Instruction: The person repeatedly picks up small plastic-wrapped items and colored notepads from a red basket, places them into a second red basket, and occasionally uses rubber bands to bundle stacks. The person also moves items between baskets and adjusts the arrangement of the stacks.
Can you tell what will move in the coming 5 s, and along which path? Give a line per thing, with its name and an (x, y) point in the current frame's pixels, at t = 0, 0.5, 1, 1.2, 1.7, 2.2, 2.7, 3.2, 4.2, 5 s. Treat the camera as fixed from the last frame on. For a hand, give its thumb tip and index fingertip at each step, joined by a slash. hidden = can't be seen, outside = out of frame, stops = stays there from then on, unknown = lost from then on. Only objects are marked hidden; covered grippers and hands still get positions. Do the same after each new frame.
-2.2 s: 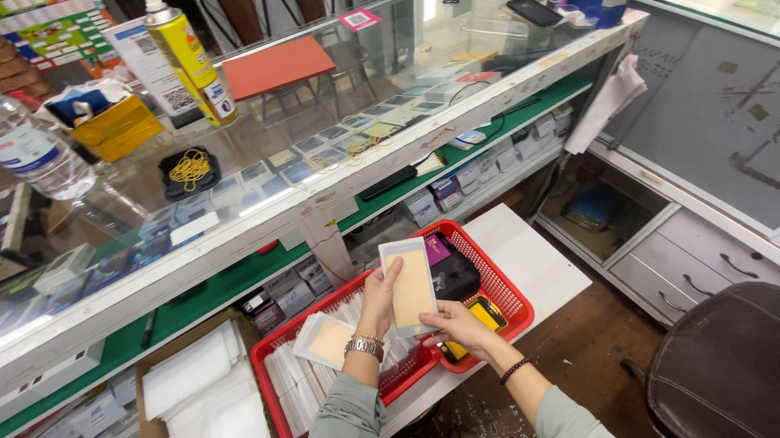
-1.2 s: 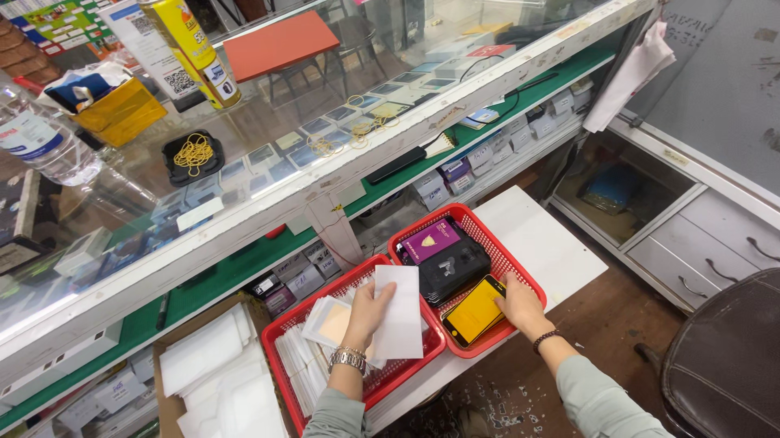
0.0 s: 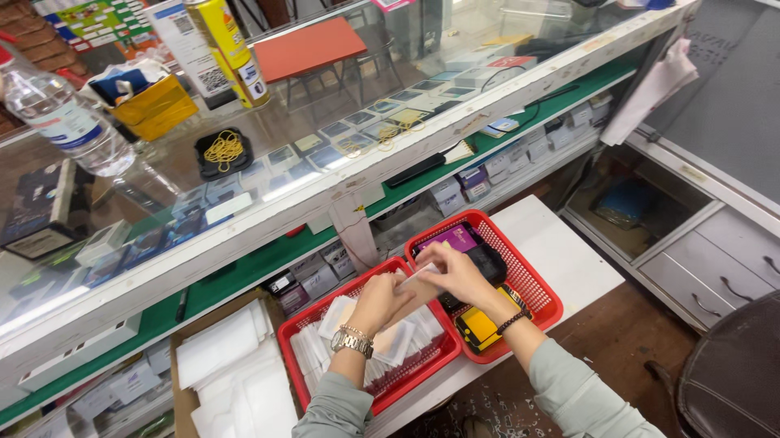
translucent white sleeve: (411, 296) (444, 283) (455, 312) (452, 313) (446, 306) (429, 302) (348, 302) (240, 411) (253, 392) (253, 392)
yellow-filmed phone glass: (411, 296) (444, 284) (454, 307) (474, 278) (491, 286) (490, 320) stops
translucent white sleeve: (341, 319) (341, 319) (341, 319) (341, 319) (341, 319) (341, 319) (341, 319) (340, 331) (385, 287) (424, 279)
yellow-filmed phone glass: hidden (375, 327) (375, 327) (375, 327) (375, 327) (375, 327) (375, 327) (345, 327) (386, 287) (423, 282)
left hand: (417, 292)/(410, 272) (437, 252)/(437, 253) (465, 291)/(463, 295) (462, 297)/(458, 301) (446, 307)/(430, 302) (419, 273)/(421, 280) (335, 281)/(333, 283) (276, 376)/(234, 366) (369, 263)/(376, 257) (418, 254)/(420, 251)
right hand: (423, 277)/(424, 264) (460, 311)/(451, 305) (474, 269)/(468, 266) (492, 247)/(486, 250) (499, 282)/(501, 276) (494, 317)/(512, 306) (404, 307)/(407, 295) (379, 337)/(384, 303) (416, 298)/(411, 295) (436, 308)/(429, 299)

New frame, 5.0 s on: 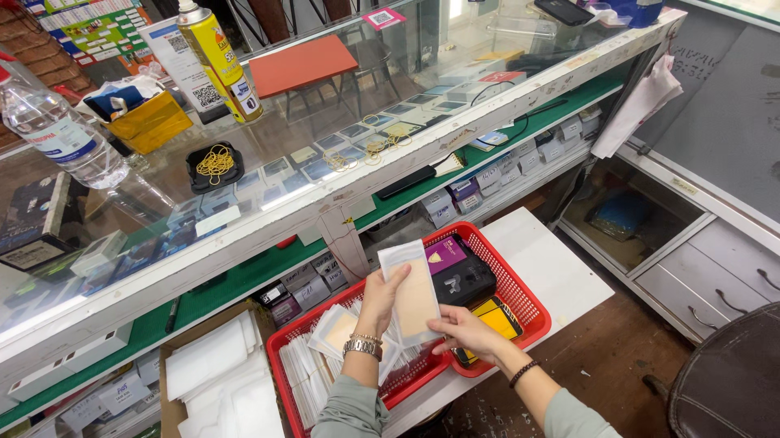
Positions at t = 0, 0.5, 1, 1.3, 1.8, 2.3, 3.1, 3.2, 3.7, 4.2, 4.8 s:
translucent white sleeve: (411, 292) (429, 313) (430, 329) (434, 329) (415, 323) (359, 337) (232, 409) stops
yellow-filmed phone glass: (412, 294) (429, 311) (431, 324) (446, 304) (491, 297) (480, 327) stops
translucent white sleeve: (338, 332) (338, 332) (338, 332) (338, 332) (338, 332) (349, 333) (367, 336) (370, 336) (387, 340) (390, 306) (406, 335)
yellow-filmed phone glass: (340, 332) (340, 332) (340, 332) (340, 332) (340, 332) (350, 334) (366, 336) (369, 337) (389, 341) (390, 309) (410, 318)
left hand: (410, 266)/(413, 263) (435, 295)/(437, 297) (440, 306)/(437, 313) (443, 306)/(440, 314) (417, 297)/(415, 303) (354, 310)/(346, 311) (293, 342)/(250, 323) (329, 320)/(297, 296) (393, 356)/(394, 324) (383, 276)/(379, 274) (421, 311)/(420, 314)
right hand: (428, 320)/(422, 311) (452, 273)/(447, 272) (443, 281)/(445, 283) (454, 261)/(454, 263) (507, 277)/(511, 269) (415, 311)/(423, 305) (394, 317)/(398, 315) (399, 312)/(402, 310) (410, 321)/(413, 317) (404, 328)/(398, 322) (418, 272)/(418, 268)

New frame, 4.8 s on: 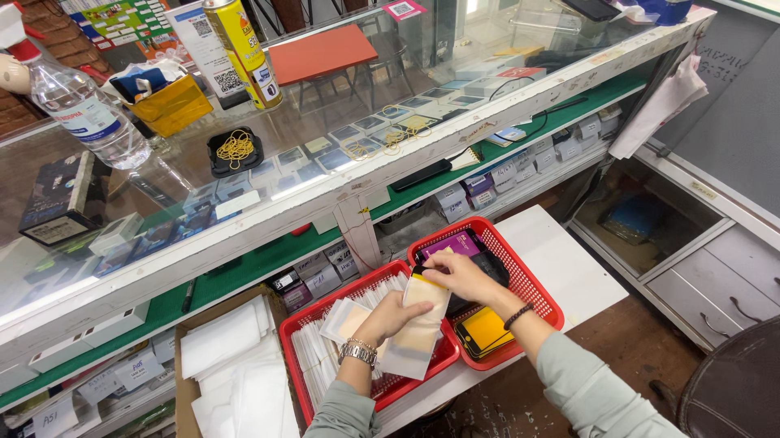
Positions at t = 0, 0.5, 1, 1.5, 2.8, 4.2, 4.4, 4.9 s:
translucent white sleeve: (414, 328) (394, 320) (417, 319) (329, 340) (242, 400) stops
yellow-filmed phone glass: (420, 311) (435, 288) (495, 320) (485, 322) (485, 322) (485, 322) (485, 322) hidden
translucent white sleeve: (347, 322) (347, 322) (347, 322) (370, 331) (382, 284) (398, 315) (399, 316) (419, 312)
yellow-filmed phone glass: (352, 322) (352, 322) (352, 322) (372, 330) (385, 285) (443, 298) (457, 283) (488, 320)
left hand: (430, 305)/(429, 309) (414, 303)/(411, 308) (403, 285)/(406, 281) (314, 312)/(304, 302) (381, 268)/(383, 264) (421, 298)/(414, 301) (417, 291)/(412, 293) (412, 289)/(414, 288)
right hand: (429, 267)/(429, 263) (446, 278)/(442, 243) (513, 310)/(529, 293) (384, 343)/(393, 312) (408, 311)/(403, 303) (441, 284)/(433, 265) (466, 280)/(460, 268) (495, 311)/(503, 324)

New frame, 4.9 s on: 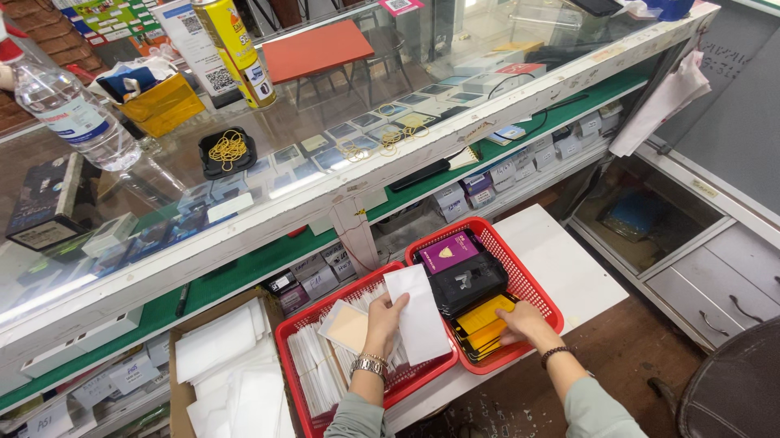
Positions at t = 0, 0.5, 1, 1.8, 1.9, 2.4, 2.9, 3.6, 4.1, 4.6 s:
translucent white sleeve: (417, 314) (280, 366) (242, 407) (242, 407) (242, 407) (242, 407) (242, 407) (242, 407) hidden hidden
translucent white sleeve: (345, 326) (355, 326) (368, 319) (395, 299) (397, 312) (422, 340) (418, 346) (346, 357) (254, 416) (249, 420)
yellow-filmed phone glass: (347, 326) (354, 324) (369, 320) (393, 292) (398, 300) (453, 294) (484, 328) (488, 322) stops
left hand: (410, 289)/(412, 288) (270, 332)/(257, 330) (350, 321)/(314, 281) (398, 276)/(403, 277) (402, 283)/(406, 283) (441, 320)/(435, 321) (432, 317)/(432, 320) (348, 329)/(341, 313) (254, 396)/(216, 383) (348, 341)/(327, 335)
right hand: (494, 310)/(502, 323) (374, 350)/(383, 311) (383, 309)/(381, 299) (408, 305)/(402, 294) (420, 279)/(418, 274) (468, 271)/(464, 258) (508, 304)/(508, 279) (421, 291)/(425, 290) (357, 338)/(356, 330) (366, 366)/(361, 342)

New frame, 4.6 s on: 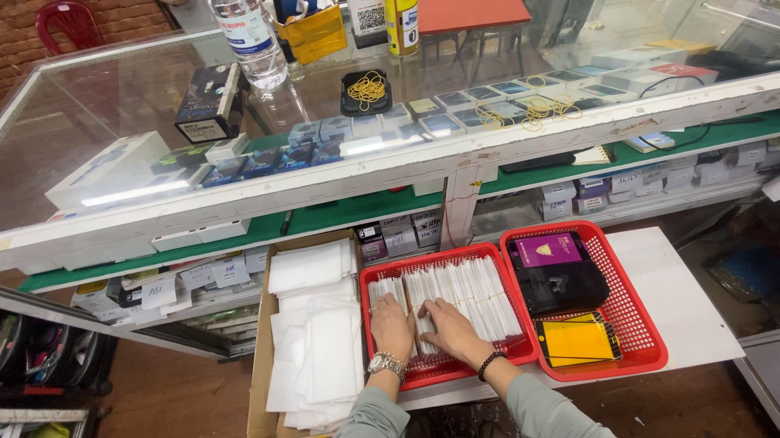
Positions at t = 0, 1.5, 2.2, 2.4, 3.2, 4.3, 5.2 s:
bundle of sleeved phone glass: (414, 314) (404, 304) (455, 292) (468, 298) (439, 301) (483, 313) (475, 304)
left hand: (412, 311)/(394, 298) (400, 292)/(364, 262) (431, 259)/(454, 264) (438, 262)/(463, 271) (430, 270)/(417, 270) (472, 287)/(462, 281) (439, 276)/(428, 247)
right hand: (424, 339)/(424, 316) (416, 291)/(413, 295) (466, 267)/(459, 258) (468, 283)/(469, 276) (499, 292)/(505, 294) (470, 261)/(456, 264) (459, 300)/(479, 283)

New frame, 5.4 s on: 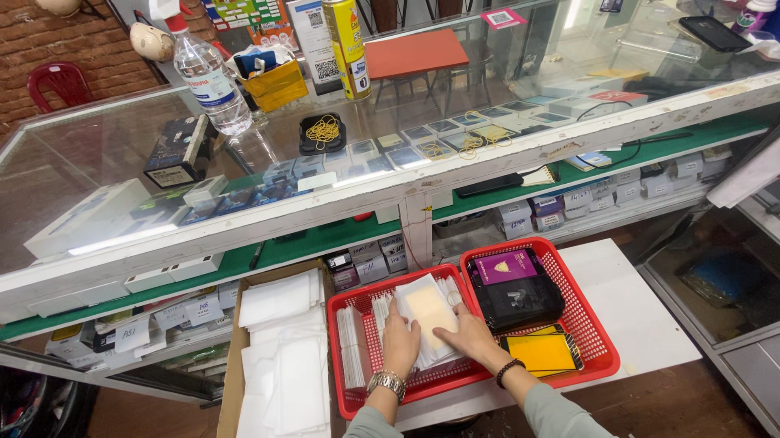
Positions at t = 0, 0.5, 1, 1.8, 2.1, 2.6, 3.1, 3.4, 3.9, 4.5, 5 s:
translucent white sleeve: (428, 316) (418, 295) (450, 322) (467, 326) (443, 309) (320, 341) (288, 358) (295, 384) stops
yellow-filmed phone glass: (429, 315) (421, 298) (453, 305) (534, 359) (543, 353) (543, 353) (543, 353) (543, 353) (543, 353) (543, 353) hidden
translucent white sleeve: hidden hidden hidden (418, 307) (422, 310) (430, 315) (443, 309) (429, 303) (453, 321) (444, 339) (402, 334)
yellow-filmed phone glass: hidden hidden hidden (419, 310) (423, 312) (431, 315) (444, 309) (430, 305) (451, 313) (536, 332) (543, 353)
left hand: (417, 317)/(391, 290) (406, 263)/(416, 260) (458, 299)/(460, 298) (469, 298)/(467, 304) (429, 276)/(434, 276) (313, 305)/(301, 315) (322, 318)/(273, 301) (417, 276)/(408, 268) (458, 297)/(463, 300) (466, 311)/(463, 313) (407, 304)/(397, 305)
right hand: (430, 330)/(453, 305) (439, 307)/(435, 296) (477, 285)/(474, 276) (555, 345)/(571, 322) (456, 325)/(451, 325) (426, 330)/(452, 297) (453, 309)/(465, 299) (445, 299)/(442, 298) (468, 324)/(460, 318) (561, 307)/(560, 301) (464, 318)/(474, 304)

